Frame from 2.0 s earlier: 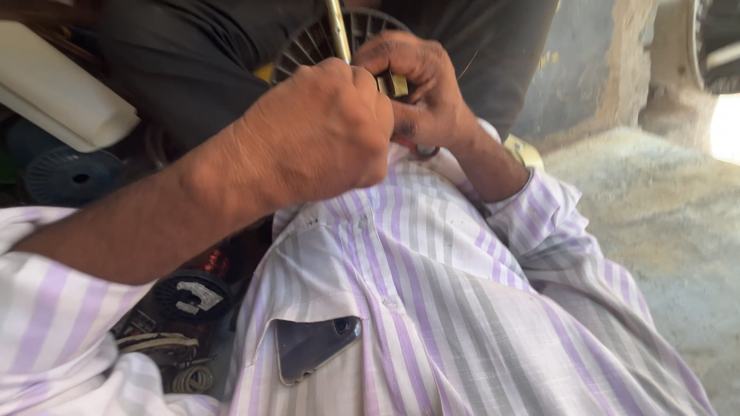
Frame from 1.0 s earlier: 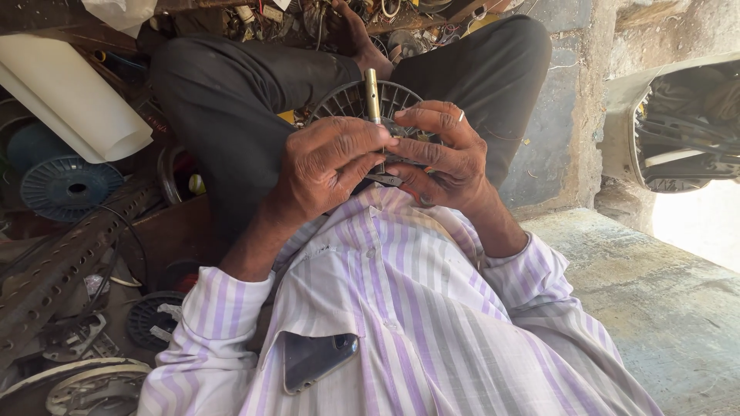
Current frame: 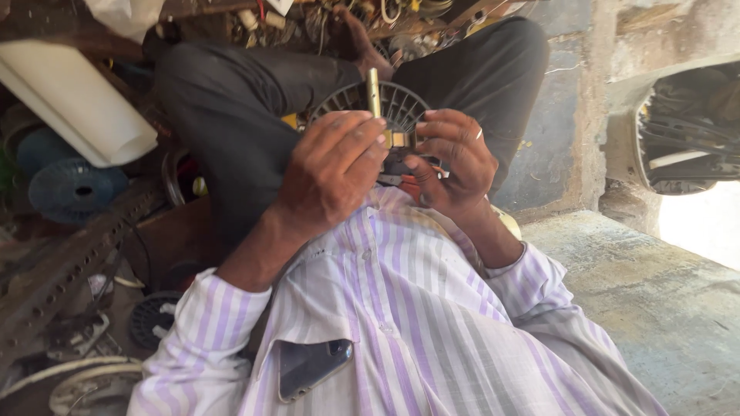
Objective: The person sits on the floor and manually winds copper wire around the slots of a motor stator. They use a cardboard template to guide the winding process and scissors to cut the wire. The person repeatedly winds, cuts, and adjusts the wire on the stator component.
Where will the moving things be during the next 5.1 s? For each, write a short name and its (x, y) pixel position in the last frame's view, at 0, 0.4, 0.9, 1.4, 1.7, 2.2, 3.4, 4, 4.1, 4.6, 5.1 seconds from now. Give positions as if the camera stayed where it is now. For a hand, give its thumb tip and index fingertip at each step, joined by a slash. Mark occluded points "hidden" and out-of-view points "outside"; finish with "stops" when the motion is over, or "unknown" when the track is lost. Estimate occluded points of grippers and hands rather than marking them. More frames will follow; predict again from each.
motor stator with metal shaft: (382, 139) (384, 136) (368, 135) (364, 139) (371, 144) (377, 133) (384, 129) (382, 138) (381, 125) (373, 129) (367, 131)
thin copper wire: (380, 155) (382, 164) (408, 137) (431, 114) (438, 90) (402, 78) (426, 145) (399, 195) (398, 193) (393, 180) (394, 178)
left hand: (380, 153)/(381, 137) (385, 149)/(389, 133) (345, 169)/(334, 147) (360, 163)/(335, 147) (364, 158)/(340, 105) (375, 148)/(373, 89) (385, 153)/(386, 145) (375, 121)/(382, 110) (370, 149)/(380, 141) (385, 95)/(391, 89) (395, 91)/(385, 73)
right hand: (405, 149)/(420, 139) (407, 146)/(411, 132) (443, 124)/(436, 83) (440, 114)/(435, 108) (451, 81)/(448, 74) (428, 102)/(416, 70) (436, 145)/(437, 135) (416, 170)/(412, 168) (434, 128)/(434, 126) (408, 165)/(410, 161) (397, 125)/(402, 114)

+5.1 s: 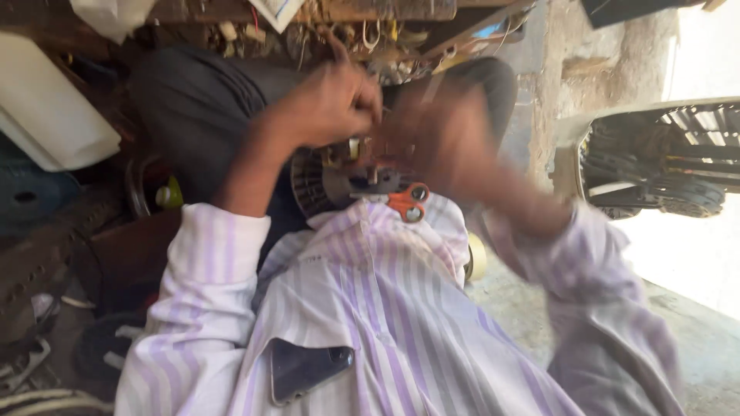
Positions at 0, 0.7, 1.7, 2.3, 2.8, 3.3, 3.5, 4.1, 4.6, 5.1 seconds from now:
motor stator with metal shaft: (368, 151) (375, 147) (376, 161) (385, 152) (382, 145) (381, 146) (383, 154) (390, 152) (387, 150) (386, 156)
thin copper wire: (388, 198) (388, 195) (403, 98) (388, 83) (408, 111) (426, 172) (395, 96) (389, 92) (410, 114) (438, 164)
left hand: (397, 116)/(387, 99) (390, 117)/(397, 108) (372, 156)/(381, 143) (396, 134)/(386, 127) (384, 173)/(387, 166) (383, 163)/(384, 154) (381, 141)/(379, 133) (392, 132)/(384, 125) (380, 174)/(379, 171) (368, 173)/(372, 171)
right hand: (393, 147)/(398, 137) (405, 190)/(405, 185) (412, 106)/(418, 102) (403, 86)/(408, 82) (422, 115)/(423, 111) (417, 165)/(422, 159) (411, 101)/(412, 97) (413, 90)/(415, 87) (411, 118)/(412, 112) (423, 172)/(417, 166)

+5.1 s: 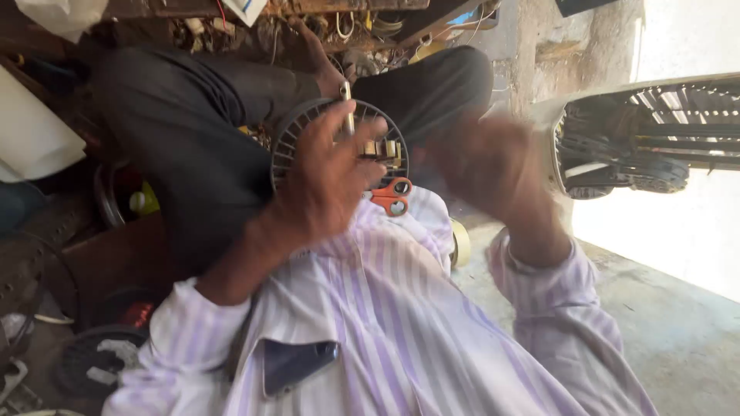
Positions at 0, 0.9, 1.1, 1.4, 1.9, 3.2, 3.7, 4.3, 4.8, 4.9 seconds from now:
thin copper wire: (416, 156) (376, 60) (361, 192) (369, 84) (394, 110) (370, 91) (407, 129) (409, 165) (383, 96) (373, 73)
left hand: (347, 169)/(352, 166) (377, 114)/(364, 107) (372, 120)/(374, 112) (362, 144)/(356, 138) (354, 168)/(360, 158) (362, 146)/(356, 144) (358, 174)/(364, 154) (355, 170)/(356, 167) (364, 177)/(354, 173) (377, 145)/(362, 137)
right hand: (402, 164)/(396, 158) (389, 94)/(391, 87) (376, 182)/(382, 177) (387, 97)/(391, 91) (399, 120)/(405, 112) (389, 95)/(390, 85) (397, 146)/(400, 139) (401, 185)/(400, 177) (389, 113)/(390, 107) (382, 90)/(384, 83)

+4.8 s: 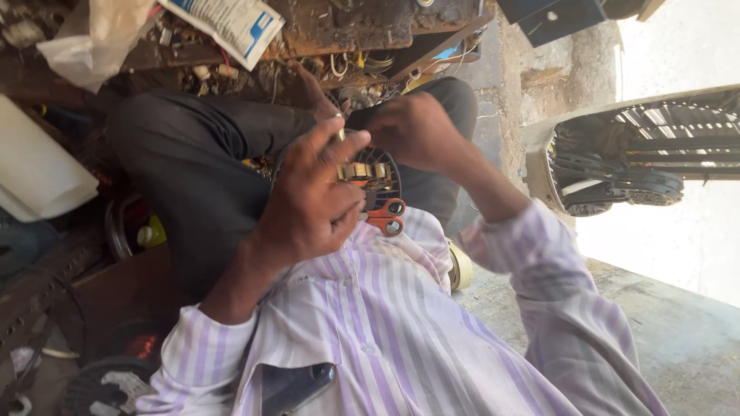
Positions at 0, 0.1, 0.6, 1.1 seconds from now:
thin copper wire: (368, 127) (357, 107) (382, 145) (396, 187)
left hand: (353, 198)/(344, 195) (362, 168)/(348, 162) (352, 202)/(352, 191) (348, 177)/(351, 162)
right hand: (374, 142)/(375, 136) (366, 122)/(368, 116) (382, 148)/(382, 143) (401, 188)/(396, 185)

